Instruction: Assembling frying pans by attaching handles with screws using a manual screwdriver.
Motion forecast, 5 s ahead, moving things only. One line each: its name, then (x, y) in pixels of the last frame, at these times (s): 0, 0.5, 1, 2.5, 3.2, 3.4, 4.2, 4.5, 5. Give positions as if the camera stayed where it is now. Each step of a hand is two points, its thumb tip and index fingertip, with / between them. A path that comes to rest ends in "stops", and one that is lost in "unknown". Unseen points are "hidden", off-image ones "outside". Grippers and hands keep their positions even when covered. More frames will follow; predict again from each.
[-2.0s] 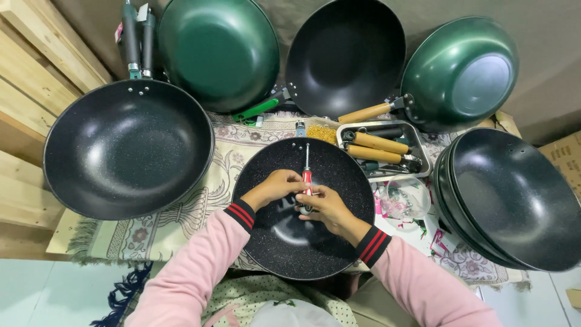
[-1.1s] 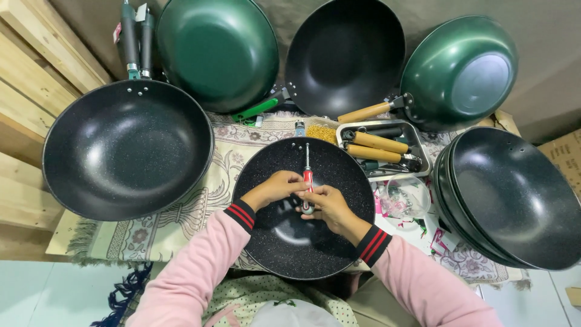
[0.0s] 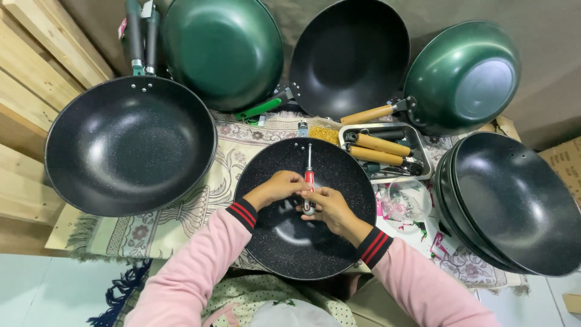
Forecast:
red-handled screwdriver: (310, 180) (309, 179) (309, 180) (313, 180) (311, 179) (313, 177) (378, 149) (388, 159) (381, 183)
left hand: (311, 187)/(306, 190) (313, 184)/(309, 188) (312, 186)/(310, 187) (311, 186)/(308, 186) (313, 187)/(309, 188) (312, 184)/(312, 186) (367, 155)/(366, 148) (339, 158)/(339, 147) (312, 154)/(295, 132)
right hand: (298, 192)/(306, 195) (299, 191)/(308, 193) (299, 191)/(304, 191) (297, 194)/(302, 193) (299, 194)/(304, 193) (306, 186)/(308, 191) (359, 156)/(366, 157) (360, 163)/(380, 155) (344, 181)/(352, 155)

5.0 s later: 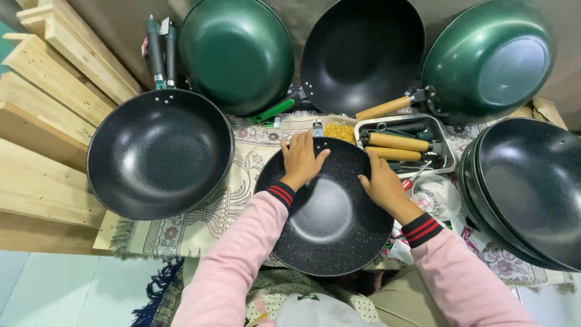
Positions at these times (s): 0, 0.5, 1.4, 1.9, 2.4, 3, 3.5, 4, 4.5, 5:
black speckled frying pan: (324, 206) (303, 213) (295, 216) stops
black handle grip: (409, 127) (409, 127) (409, 127) hidden hidden hidden hidden (393, 129) (398, 140) (353, 172)
wooden pan handle: (393, 153) (393, 153) (382, 150) (392, 147) (400, 143) (399, 144) (400, 147) (391, 151) (386, 150) (380, 149)
left hand: (328, 151)/(310, 130) (353, 154)/(344, 148) (355, 164)/(361, 152) (384, 149)/(382, 134) (383, 162)/(377, 140) (386, 163)/(376, 140) (386, 161)/(378, 139) (383, 163)/(373, 139) (377, 156)/(371, 125) (347, 171)/(353, 148)
right hand: (361, 175)/(369, 150) (361, 172)/(366, 177) (394, 145)/(391, 139) (401, 131)/(394, 128) (398, 134)/(391, 127) (384, 125)/(412, 126) (390, 131)/(412, 134) (395, 132)/(410, 126) (396, 146)/(409, 130) (347, 184)/(350, 167)

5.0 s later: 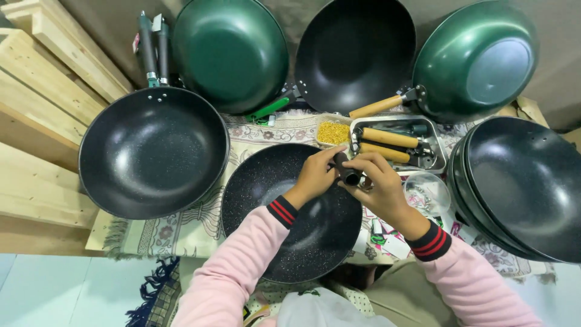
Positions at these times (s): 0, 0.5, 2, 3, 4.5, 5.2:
black handle grip: (347, 169) (379, 149) (380, 150) (383, 147) (376, 143) (377, 142)
left hand: (341, 168)/(346, 146) (352, 168)/(359, 157) (360, 169)/(348, 159) (353, 167)/(346, 159) (353, 169)/(347, 156) (356, 169)/(349, 155)
right hand: (341, 181)/(344, 164) (392, 139)/(403, 123) (393, 137)/(397, 138) (394, 131)/(400, 129) (377, 137)/(394, 123) (385, 132)/(392, 120)

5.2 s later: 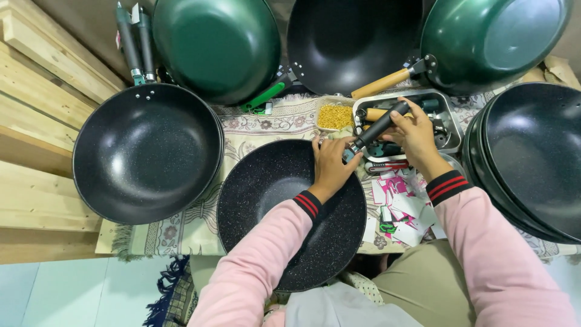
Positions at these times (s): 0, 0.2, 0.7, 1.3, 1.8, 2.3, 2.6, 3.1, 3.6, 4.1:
black handle grip: (382, 124) (382, 126) (376, 128) (364, 122) (366, 113) stops
green end cap with ring bolt: hidden hidden hidden hidden (388, 141) (395, 134) (412, 100) (350, 116) (373, 134) (398, 132)
wooden pan handle: (373, 129) (373, 129) (373, 129) (383, 133) (391, 125) (365, 120) stops
left hand: (361, 154)/(353, 139) (361, 154)/(354, 139) (361, 154)/(354, 136) (356, 145)/(345, 136) (372, 163)/(374, 146) (385, 162)/(385, 141) (391, 144)/(388, 137) (354, 119)/(356, 116) (380, 139)/(369, 130) (385, 143)/(368, 124)
right hand: (391, 111)/(399, 97) (391, 112)/(400, 99) (371, 125)/(398, 105) (397, 128)/(402, 121) (385, 149)/(397, 139) (406, 133)/(404, 125) (422, 109)/(424, 95) (366, 129)/(368, 127) (384, 112)/(367, 115) (413, 105)/(398, 113)

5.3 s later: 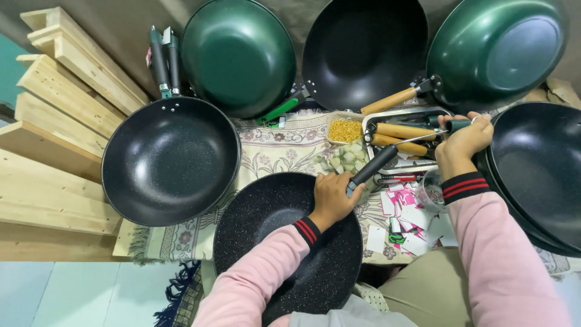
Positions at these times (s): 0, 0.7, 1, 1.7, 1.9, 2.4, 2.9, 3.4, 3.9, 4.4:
green end cap with ring bolt: (459, 126) (401, 141) stops
right hand: (487, 119)/(473, 116) (411, 120)/(399, 123) (409, 125)/(403, 119) (407, 131)/(403, 123) (414, 127)/(409, 119) (409, 127)/(406, 124) (418, 124)/(410, 119) (413, 128)/(408, 123) (418, 120)/(409, 119) (413, 129)/(409, 126)

